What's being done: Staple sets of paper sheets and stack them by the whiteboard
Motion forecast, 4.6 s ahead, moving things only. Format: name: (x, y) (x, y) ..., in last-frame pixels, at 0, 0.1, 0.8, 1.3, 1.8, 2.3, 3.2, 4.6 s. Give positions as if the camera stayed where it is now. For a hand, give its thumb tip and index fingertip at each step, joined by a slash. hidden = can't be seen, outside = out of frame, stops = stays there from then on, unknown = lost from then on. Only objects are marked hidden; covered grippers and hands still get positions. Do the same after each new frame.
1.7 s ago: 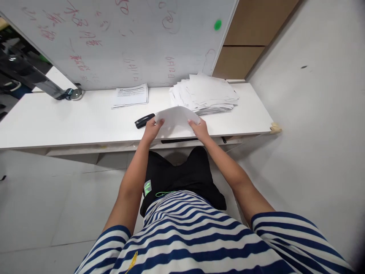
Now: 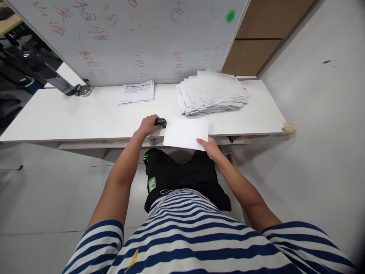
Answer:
set of white paper sheets: (186, 134) (186, 135) (181, 133) (182, 132) (182, 131) (181, 133) (208, 116) (137, 92)
left hand: (161, 127)/(160, 122) (161, 128)/(160, 122) (159, 130)/(161, 121) (163, 109)/(160, 110) (165, 111)/(160, 110) (158, 101)/(159, 106) (161, 125)/(157, 121) (163, 124)/(158, 122)
right hand: (196, 139)/(196, 139) (196, 140)/(195, 140) (191, 138)/(192, 138) (195, 134)/(195, 133) (196, 135)/(196, 136) (195, 136)/(195, 137) (225, 122)/(227, 126) (145, 86)/(144, 86)

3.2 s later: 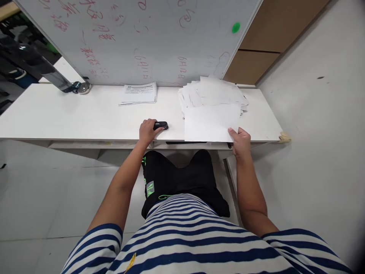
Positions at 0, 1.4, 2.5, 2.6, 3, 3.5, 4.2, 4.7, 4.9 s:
set of white paper sheets: (212, 123) (139, 93) stops
right hand: (227, 128)/(229, 132) (146, 87)/(145, 88) (204, 97)/(211, 90) (205, 96)/(211, 91) (210, 93)/(212, 91) (212, 94)/(212, 94) (207, 97)/(207, 98) (208, 96)/(208, 100) (218, 88)/(215, 92)

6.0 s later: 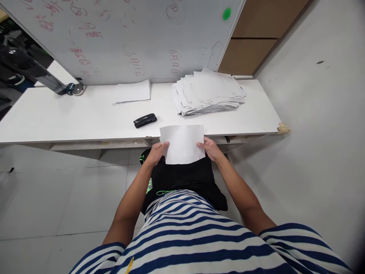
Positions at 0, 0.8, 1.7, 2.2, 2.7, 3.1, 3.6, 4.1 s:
black stapler: (145, 120) (145, 120) (145, 120) (145, 120) (147, 118) (153, 123) (157, 126) (155, 127)
set of white paper sheets: (182, 144) (177, 115) (177, 118) (179, 123) (189, 138) (185, 137) (182, 138) (182, 137)
left hand: (168, 142)/(171, 144) (166, 124)/(167, 125) (170, 121)/(169, 119) (171, 125)/(170, 126) (152, 121)/(148, 111) (156, 128)/(153, 123) (160, 134)/(159, 118) (166, 110)/(163, 111)
right hand: (197, 142)/(195, 138) (192, 122)/(192, 125) (189, 121)/(190, 116) (189, 130)/(190, 129) (199, 140)/(199, 138) (196, 137)/(196, 135) (192, 139)/(192, 137) (194, 138)/(194, 139)

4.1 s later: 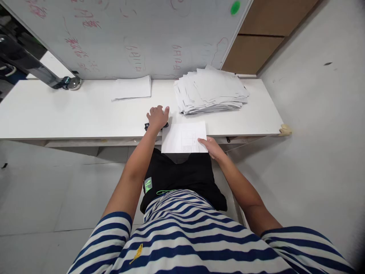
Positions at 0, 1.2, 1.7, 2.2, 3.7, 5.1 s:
black stapler: (156, 126) (159, 124) (150, 117) (152, 118) (149, 116) (147, 118)
set of white paper sheets: (184, 137) (188, 135) (176, 101) (133, 89) stops
set of white paper sheets: (219, 82) (219, 82) (219, 82) (219, 82) (219, 80) (184, 134)
left hand: (168, 108)/(165, 109) (165, 127)/(161, 122) (156, 118)/(152, 117) (159, 119)/(153, 118) (155, 116)/(150, 115) (166, 137)/(166, 140)
right hand: (197, 138)/(196, 139) (202, 136)/(200, 137) (192, 107)/(192, 107) (139, 84)/(143, 83) (218, 87)/(217, 87) (186, 149)/(184, 148)

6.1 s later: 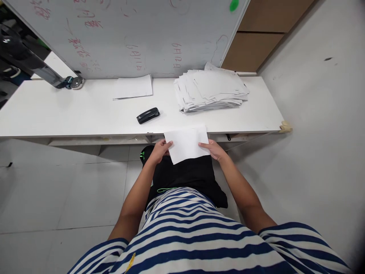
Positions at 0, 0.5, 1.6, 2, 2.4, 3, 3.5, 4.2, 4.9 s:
black stapler: (148, 116) (148, 116) (150, 115) (157, 120) (157, 121) (158, 123) (157, 123) (157, 123) (161, 119)
set of white paper sheets: (187, 144) (183, 115) (194, 134) (187, 135) (185, 134) (184, 136) (183, 139) (183, 137) (203, 128)
left hand: (174, 142)/(172, 143) (172, 117)/(167, 115) (153, 118)/(151, 113) (160, 126)/(157, 120) (161, 127)/(159, 121) (170, 108)/(168, 115) (169, 112)/(168, 112) (168, 106)/(168, 108) (166, 121)/(163, 116)
right hand: (198, 144)/(198, 142) (191, 119)/(193, 118) (203, 140)/(203, 138) (196, 138)/(196, 137) (193, 138)/(194, 136) (192, 141)/(192, 138) (191, 143)/(190, 141) (190, 142)/(190, 141) (213, 130)/(214, 129)

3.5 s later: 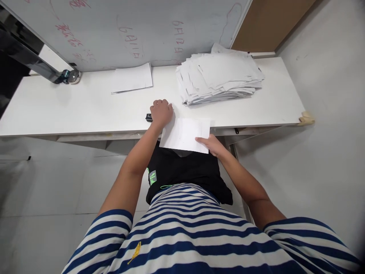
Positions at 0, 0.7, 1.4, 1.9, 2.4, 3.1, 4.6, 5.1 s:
black stapler: (158, 117) (158, 118) (162, 113) (155, 116) (157, 114) (155, 112) (154, 111) (149, 109)
set of white paper sheets: (185, 135) (185, 134) (207, 124) (178, 91) (131, 81) (130, 78) stops
left hand: (170, 105)/(169, 105) (169, 99)/(169, 100) (168, 115)/(164, 110) (162, 115)/(159, 110) (164, 115)/(161, 112) (162, 115)/(158, 110) (160, 113)/(156, 108) (159, 113)/(153, 104)
right hand: (195, 138)/(194, 136) (194, 138)/(193, 136) (219, 125)/(220, 124) (191, 94)/(194, 92) (140, 76)/(143, 67) (210, 78)/(216, 68) (217, 76)/(216, 75) (215, 80)/(213, 77)

